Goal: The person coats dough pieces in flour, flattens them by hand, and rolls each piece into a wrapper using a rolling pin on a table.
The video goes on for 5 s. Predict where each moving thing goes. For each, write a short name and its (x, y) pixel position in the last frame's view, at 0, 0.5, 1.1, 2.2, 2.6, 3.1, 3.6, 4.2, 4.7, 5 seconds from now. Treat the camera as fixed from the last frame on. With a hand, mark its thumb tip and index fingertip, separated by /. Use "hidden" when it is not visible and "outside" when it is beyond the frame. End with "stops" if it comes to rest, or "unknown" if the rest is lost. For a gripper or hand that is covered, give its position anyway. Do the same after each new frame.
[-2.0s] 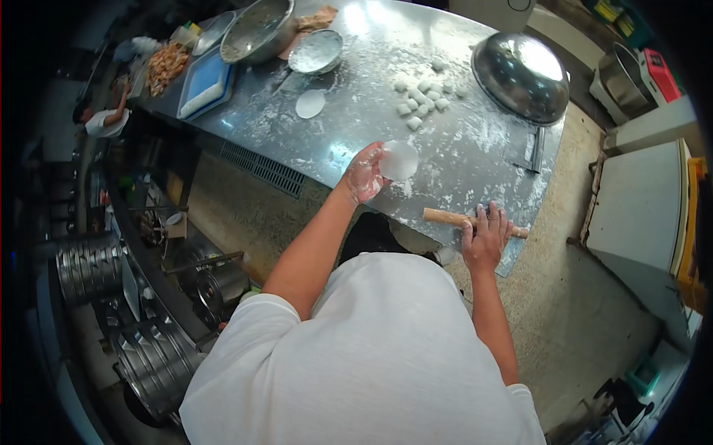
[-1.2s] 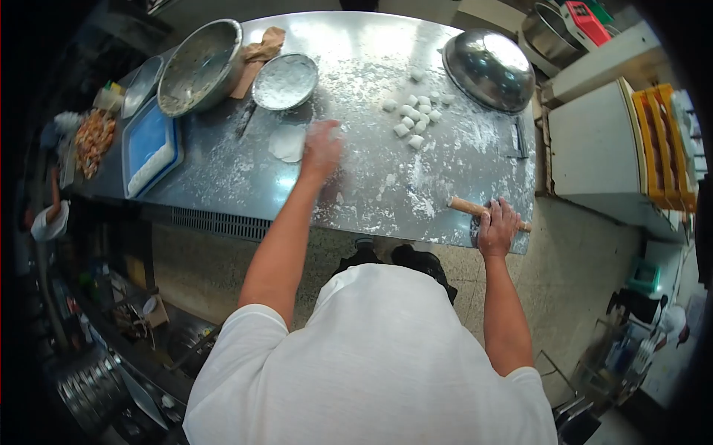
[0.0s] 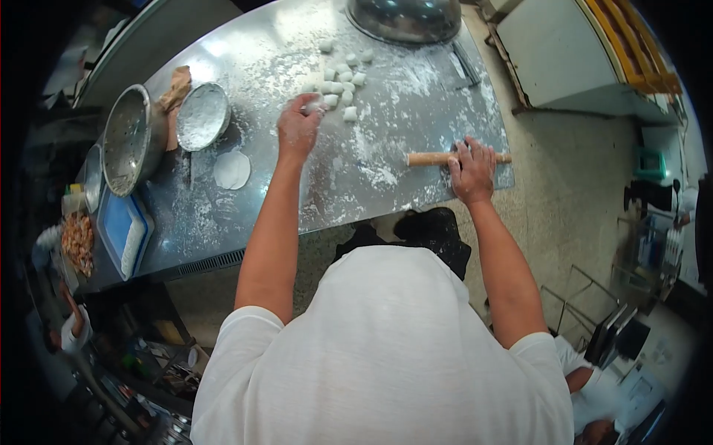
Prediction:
wooden rolling pin: (459, 159) (462, 158) (461, 155) (471, 158) (468, 157) (469, 157) (451, 137) (448, 134) (446, 131) (460, 168)
white dough piece: (313, 106) (233, 123) (211, 133) (418, 137) (417, 136) (415, 134) (418, 153) stops
left hand: (324, 108)/(318, 100) (238, 121)/(231, 118) (207, 129)/(211, 126) (431, 137)/(420, 126) (431, 113)/(425, 89) (422, 121)/(418, 110) (417, 137)/(409, 130) (414, 137)/(409, 130) (413, 141)/(408, 137) (412, 153)/(409, 144)
right hand: (450, 159)/(458, 142) (460, 167)/(464, 147) (459, 162)/(464, 143) (470, 167)/(471, 148) (468, 171)/(469, 152) (467, 165)/(470, 146) (425, 109)/(435, 82) (416, 103)/(425, 76) (413, 105)/(420, 81) (454, 171)/(450, 149)

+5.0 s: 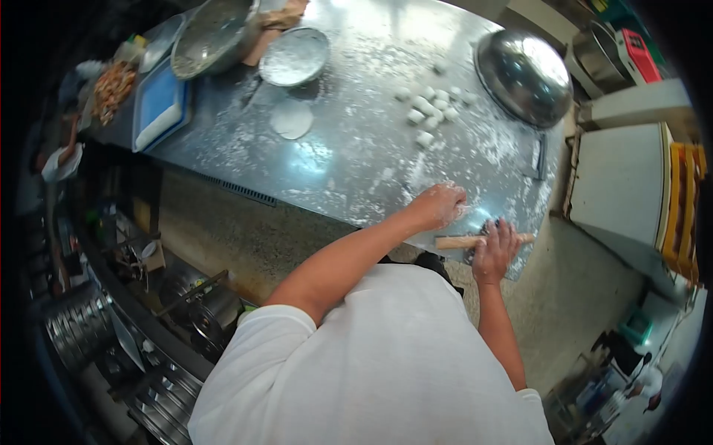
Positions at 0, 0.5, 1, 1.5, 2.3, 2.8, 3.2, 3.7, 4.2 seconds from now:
wooden rolling pin: (485, 241) (486, 238) (487, 238) (495, 218) (486, 224) (491, 209) (492, 204) (490, 207) (485, 222)
white dough piece: (459, 208) (324, 53) (349, 39) (460, 200) (459, 204) (459, 193) (455, 192) (452, 194) (446, 199)
left hand: (455, 206)/(457, 197) (320, 48)/(320, 48) (354, 36)/(354, 29) (460, 200)/(457, 191) (464, 193)/(460, 186) (467, 185)/(465, 176) (458, 189)/(457, 180) (453, 189)/(449, 183) (442, 199)/(441, 188)
right hand: (478, 241)/(487, 222) (484, 234)/(496, 217) (485, 234)/(497, 220) (485, 190)/(505, 173) (477, 207)/(493, 187) (481, 180)/(500, 160) (479, 169)/(498, 151) (476, 174)/(495, 155) (469, 198)/(486, 176)

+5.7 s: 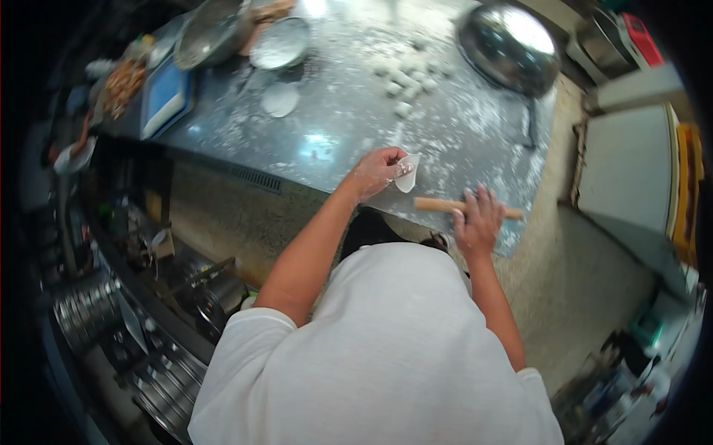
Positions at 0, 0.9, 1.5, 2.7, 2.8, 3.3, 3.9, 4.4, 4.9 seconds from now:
wooden rolling pin: (469, 208) (468, 193) (469, 196) (468, 195) (471, 193) (493, 204) stops
white dough piece: (408, 172) (276, 100) stops
white dough piece: (380, 70) (376, 65) (289, 54) (297, 39) (300, 30) (437, 169) (440, 157) (442, 147) (452, 152)
left hand: (409, 168)/(409, 167) (387, 73)/(389, 60) (288, 53)/(291, 51) (297, 43)/(299, 33) (305, 35)/(302, 27) (442, 169)/(447, 152) (474, 162)/(482, 135) (451, 126)/(455, 125) (465, 122)/(466, 116)
right hand: (457, 211)/(469, 191) (461, 185)/(474, 173) (463, 186)/(475, 174) (459, 186)/(473, 176) (462, 187)/(474, 175) (481, 203)/(489, 188) stops

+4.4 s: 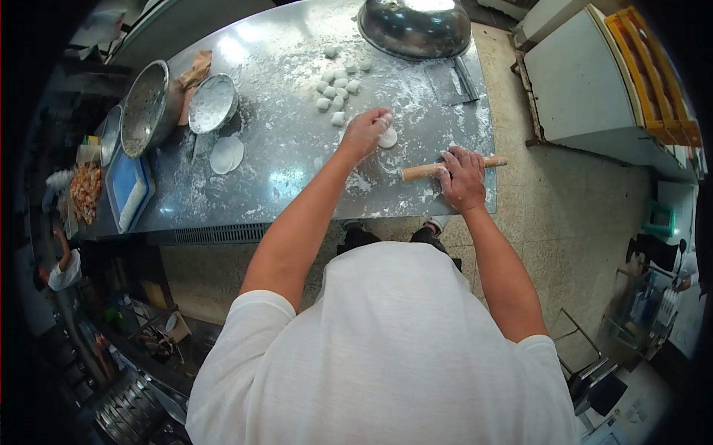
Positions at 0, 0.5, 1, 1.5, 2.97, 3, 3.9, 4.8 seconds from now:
wooden rolling pin: (455, 168) (455, 167) (451, 179) (432, 159) (432, 160) (432, 155) (434, 191) (430, 153)
white dough piece: (387, 137) (398, 138) (408, 140) (395, 167) (396, 158) (395, 155) (396, 168) (395, 149)
left hand: (386, 115)/(390, 113) (397, 106)/(396, 99) (406, 138)/(405, 134) (393, 152)/(390, 147) (387, 157)/(385, 150) (387, 152)/(384, 145) (384, 162)/(381, 159) (388, 145)/(384, 138)
right hand: (442, 169)/(445, 152) (442, 170)/(446, 154) (439, 186)/(446, 167) (408, 132)/(419, 106) (408, 145)/(418, 120) (406, 134)/(416, 109) (419, 200)/(426, 172) (404, 133)/(415, 106)

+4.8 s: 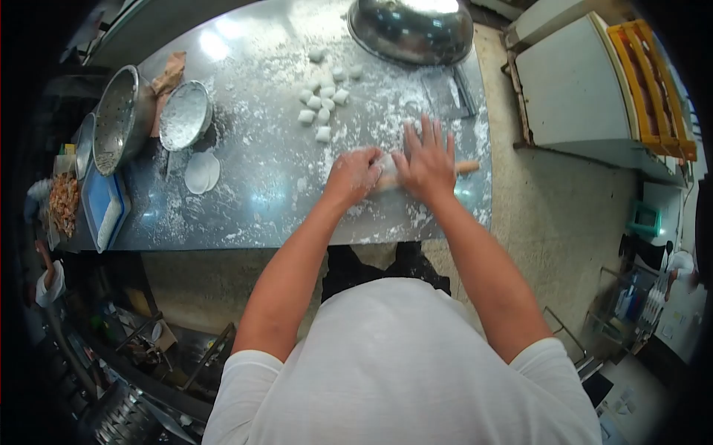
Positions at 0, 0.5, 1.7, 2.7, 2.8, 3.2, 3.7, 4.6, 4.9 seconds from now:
wooden rolling pin: (426, 176) (426, 174) (421, 168) (430, 191) (431, 191) (429, 186) stops
white dough piece: (387, 170) (385, 179) (380, 163) (294, 176) (258, 174) (198, 172) stops
white dough piece: (306, 117) (306, 117) (306, 117) (306, 117) (306, 117) (306, 117) (205, 97) (202, 123) (201, 110)
left hand: (379, 166)/(375, 157) (379, 168)/(377, 160) (374, 160)/(371, 145) (270, 170)/(272, 160) (244, 171)/(237, 164) (257, 144)/(248, 126) (210, 97)/(209, 85) (200, 120)/(199, 111) (201, 111)/(201, 101)
right hand: (397, 153)/(410, 122) (396, 150)/(407, 120) (388, 137)/(399, 108) (422, 191)/(424, 169) (422, 191)/(426, 169) (423, 182)/(430, 162) stops

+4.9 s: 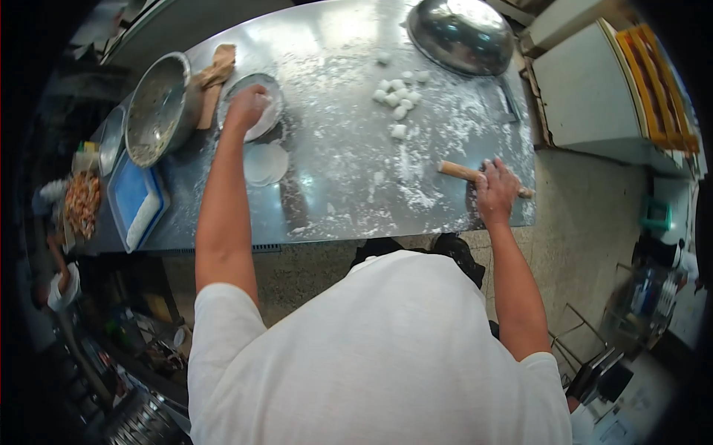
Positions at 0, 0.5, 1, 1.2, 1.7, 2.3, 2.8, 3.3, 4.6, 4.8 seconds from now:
wooden rolling pin: (486, 180) (495, 190) (496, 188) (495, 188) (494, 191) (491, 191) (489, 191) (487, 171) (488, 199) (487, 178)
white dough piece: (264, 101) (451, 173) (444, 179) (441, 181) (433, 186) (259, 108) (370, 102) (456, 186) stops
left hand: (265, 102)/(263, 93) (456, 170)/(452, 156) (473, 155)/(471, 127) (472, 147)/(467, 118) (434, 184)/(431, 171) (265, 102)/(266, 95) (369, 108)/(370, 91) (452, 170)/(445, 164) (452, 179)/(446, 173) (451, 177)/(445, 172)
right hand: (482, 176)/(490, 163) (488, 197)/(493, 180) (488, 196)/(493, 178) (487, 195)/(493, 177) (485, 199)/(493, 184) unknown

